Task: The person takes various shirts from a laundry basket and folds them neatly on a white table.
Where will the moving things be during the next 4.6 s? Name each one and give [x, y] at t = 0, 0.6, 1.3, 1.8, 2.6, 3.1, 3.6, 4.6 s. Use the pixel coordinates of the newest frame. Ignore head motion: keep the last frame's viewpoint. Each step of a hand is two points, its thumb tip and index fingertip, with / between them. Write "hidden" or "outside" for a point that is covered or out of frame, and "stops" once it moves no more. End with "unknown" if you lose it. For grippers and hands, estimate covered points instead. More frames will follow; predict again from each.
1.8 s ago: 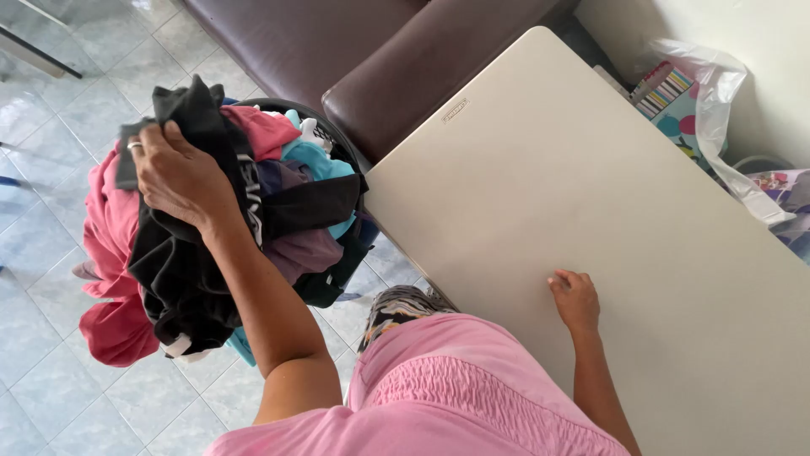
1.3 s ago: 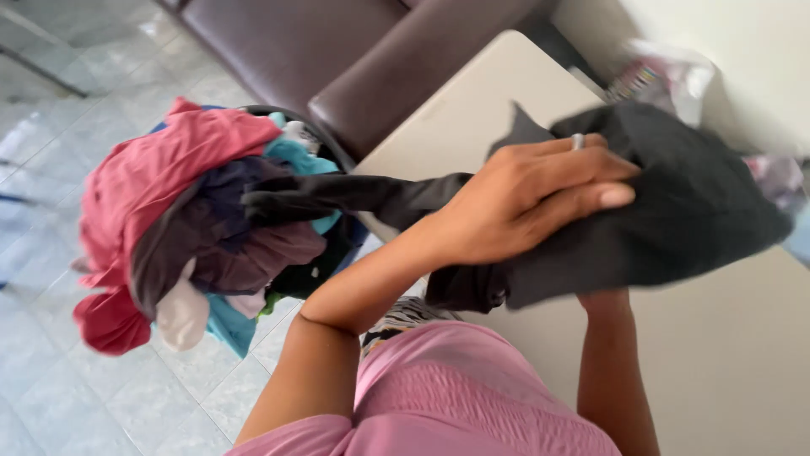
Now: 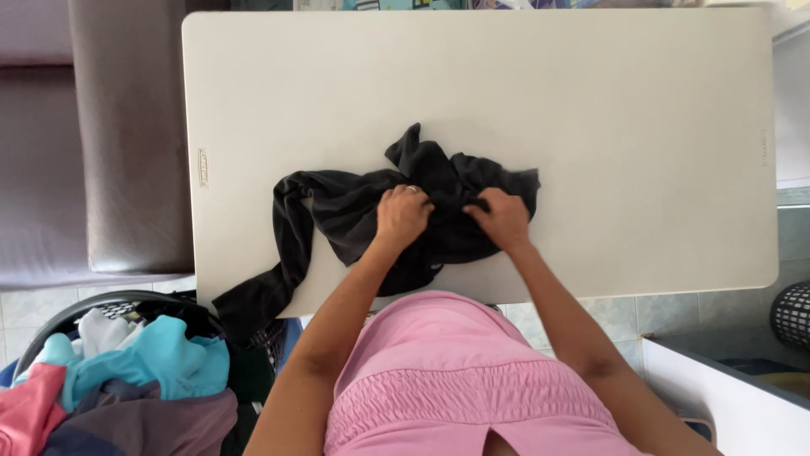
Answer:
black long-sleeved shirt with white logo: [437, 215] outside [442, 196] [445, 191] [460, 113] [452, 45] [434, 45] [407, 179]
left hand: [429, 204]/[421, 190] outside [365, 215]/[337, 180] [239, 254]/[208, 251] [229, 85]/[211, 51] outside outside [336, 220]/[322, 192]
right hand: [471, 205]/[484, 195] outside [530, 220]/[564, 202] [584, 227]/[577, 226] [641, 112]/[644, 108] [672, 33]/[682, 6] outside [498, 208]/[506, 187]

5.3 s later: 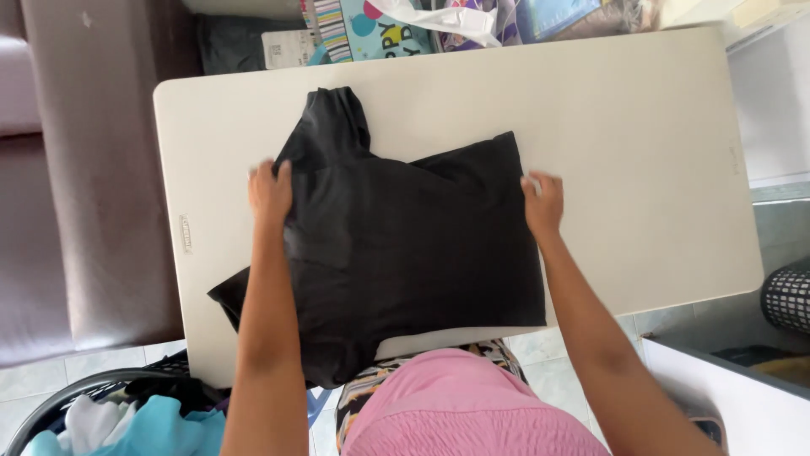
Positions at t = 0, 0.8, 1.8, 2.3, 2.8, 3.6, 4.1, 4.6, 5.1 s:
black long-sleeved shirt with white logo: [405, 247] [399, 195] [413, 187] [392, 146] [343, 40] [437, 190] [447, 203] [434, 183] [406, 182]
left hand: [285, 161]/[265, 156] [268, 72]/[244, 51] [326, 371]/[309, 340] [150, 135]/[171, 126] unknown
right hand: [522, 178]/[532, 171] [522, 97]/[536, 88] [517, 263]/[534, 236] [584, 111]/[586, 118] outside [513, 184]/[520, 176] [357, 202]/[355, 196] [383, 192]/[381, 175] [523, 88]/[537, 84]

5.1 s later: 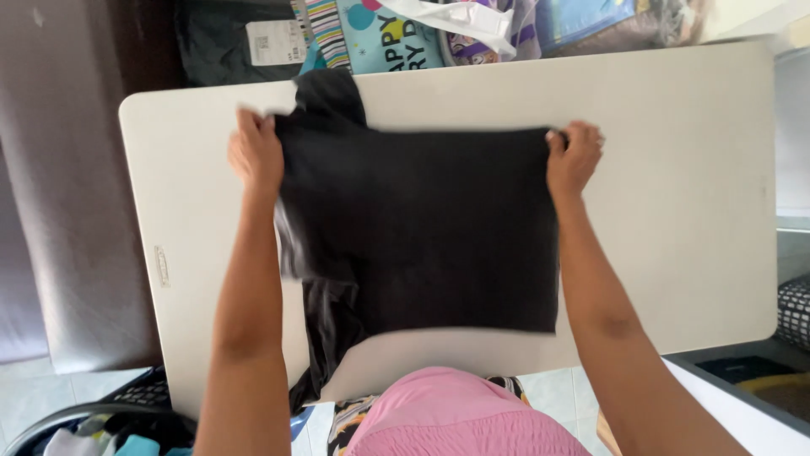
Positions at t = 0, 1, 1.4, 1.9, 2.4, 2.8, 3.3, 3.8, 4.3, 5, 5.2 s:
black long-sleeved shirt with white logo: [418, 228] [410, 174] [421, 178] [416, 264] [420, 255] [424, 261] [423, 209] [426, 203] [439, 213] [440, 240] [435, 243]
left hand: [272, 117]/[260, 123] [242, 197]/[247, 202] [304, 259]/[302, 265] [293, 338]/[276, 336] [344, 219]/[319, 188] [315, 131]/[298, 123] [282, 105]/[274, 102] [341, 364]/[310, 351] [319, 375]/[312, 374] [303, 306]/[286, 302] [309, 253]/[296, 240]
right hand: [549, 133]/[565, 131] [547, 242]/[558, 246] [556, 260]/[570, 265] [539, 302]/[560, 285] [494, 225]/[508, 202] [571, 162]/[579, 169] [566, 130]/[586, 126] [450, 293]/[460, 266] [513, 293]/[522, 274] [563, 322]/[586, 313] [581, 271]/[600, 262]

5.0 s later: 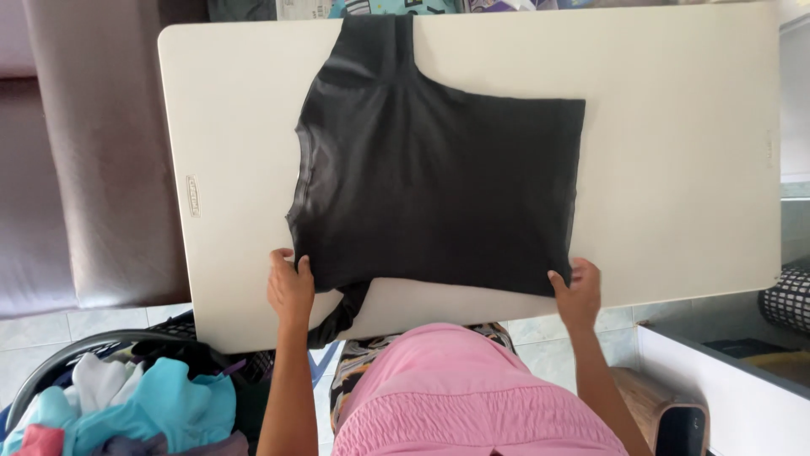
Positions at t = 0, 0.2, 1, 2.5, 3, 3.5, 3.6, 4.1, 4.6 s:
black long-sleeved shirt with white logo: [437, 187] [433, 186] [422, 187] [406, 182] [413, 149] [405, 148] [405, 136] [433, 158] [430, 168]
left hand: [306, 253]/[289, 250] [312, 196]/[300, 181] [345, 133]/[322, 101] [226, 374]/[235, 316] [261, 126]/[242, 101] [258, 169]/[254, 173] [245, 146]/[241, 150] [292, 229]/[283, 226] [303, 238]/[292, 232]
right hand: [554, 268]/[576, 258] [570, 215]/[588, 206] [534, 133]/[558, 113] [543, 279]/[545, 275] [540, 172]/[540, 171] [544, 178]/[552, 184] [568, 144]/[577, 151] [552, 186]/[573, 191] [558, 211]/[583, 206]

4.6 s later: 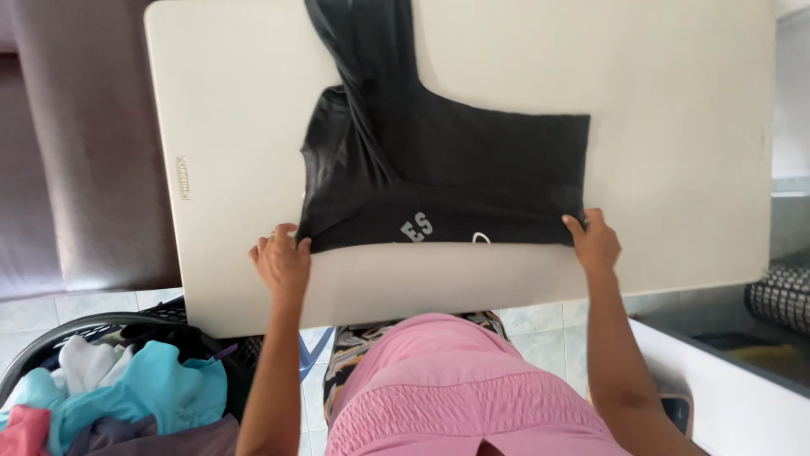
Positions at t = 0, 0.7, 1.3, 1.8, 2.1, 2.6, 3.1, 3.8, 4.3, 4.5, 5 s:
black long-sleeved shirt with white logo: [437, 171] [395, 174] [434, 160] [439, 162] [443, 165] [432, 161] [440, 160] [442, 165] [441, 161] [440, 155] [435, 152]
left hand: [307, 238]/[296, 231] [349, 233]/[344, 203] [359, 227]/[354, 198] [354, 226]/[348, 197] [354, 226]/[337, 197] [347, 224]/[333, 201] [304, 191]/[320, 198] [312, 199]/[317, 200] [319, 203]/[322, 206] [316, 202]/[320, 208] [312, 203]/[314, 210]
right hand: [562, 217]/[587, 213] [315, 47]/[326, 25] [554, 126]/[550, 118] [581, 176]/[574, 177] [624, 166]/[634, 158] [578, 221]/[583, 209] [580, 196]/[581, 205] [580, 230]/[586, 218] [507, 178]/[512, 174] [413, 171]/[419, 172] [391, 173]/[401, 172]

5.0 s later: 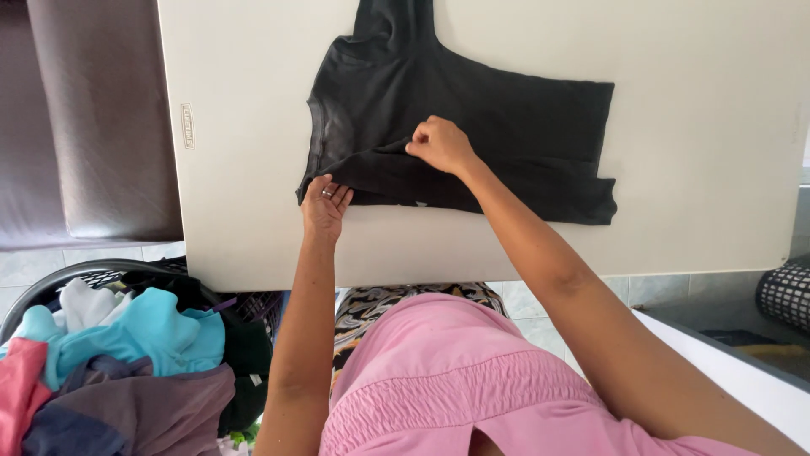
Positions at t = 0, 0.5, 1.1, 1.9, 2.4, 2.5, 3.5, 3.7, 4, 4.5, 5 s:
black long-sleeved shirt with white logo: [456, 127] [459, 140] [443, 138] [458, 141] [459, 141] [456, 143] [457, 141] [457, 139] [453, 132] stops
left hand: [326, 174]/[328, 181] [286, 185]/[286, 177] [312, 190]/[302, 188] [366, 153]/[366, 142] [411, 144]/[407, 138] [415, 145]/[411, 136] [403, 124]/[399, 114] [388, 167]/[383, 151] [350, 184]/[352, 171] [348, 167]/[350, 162] [326, 176]/[320, 160]
right hand: [408, 147]/[419, 146] [416, 126]/[422, 119] [346, 160]/[349, 146] [595, 190]/[603, 189] [624, 193]/[625, 197] [623, 190]/[622, 196] [621, 161]/[630, 162] [598, 181]/[617, 175] [621, 167]/[624, 168] [642, 162]/[645, 165] [537, 137]/[544, 133]

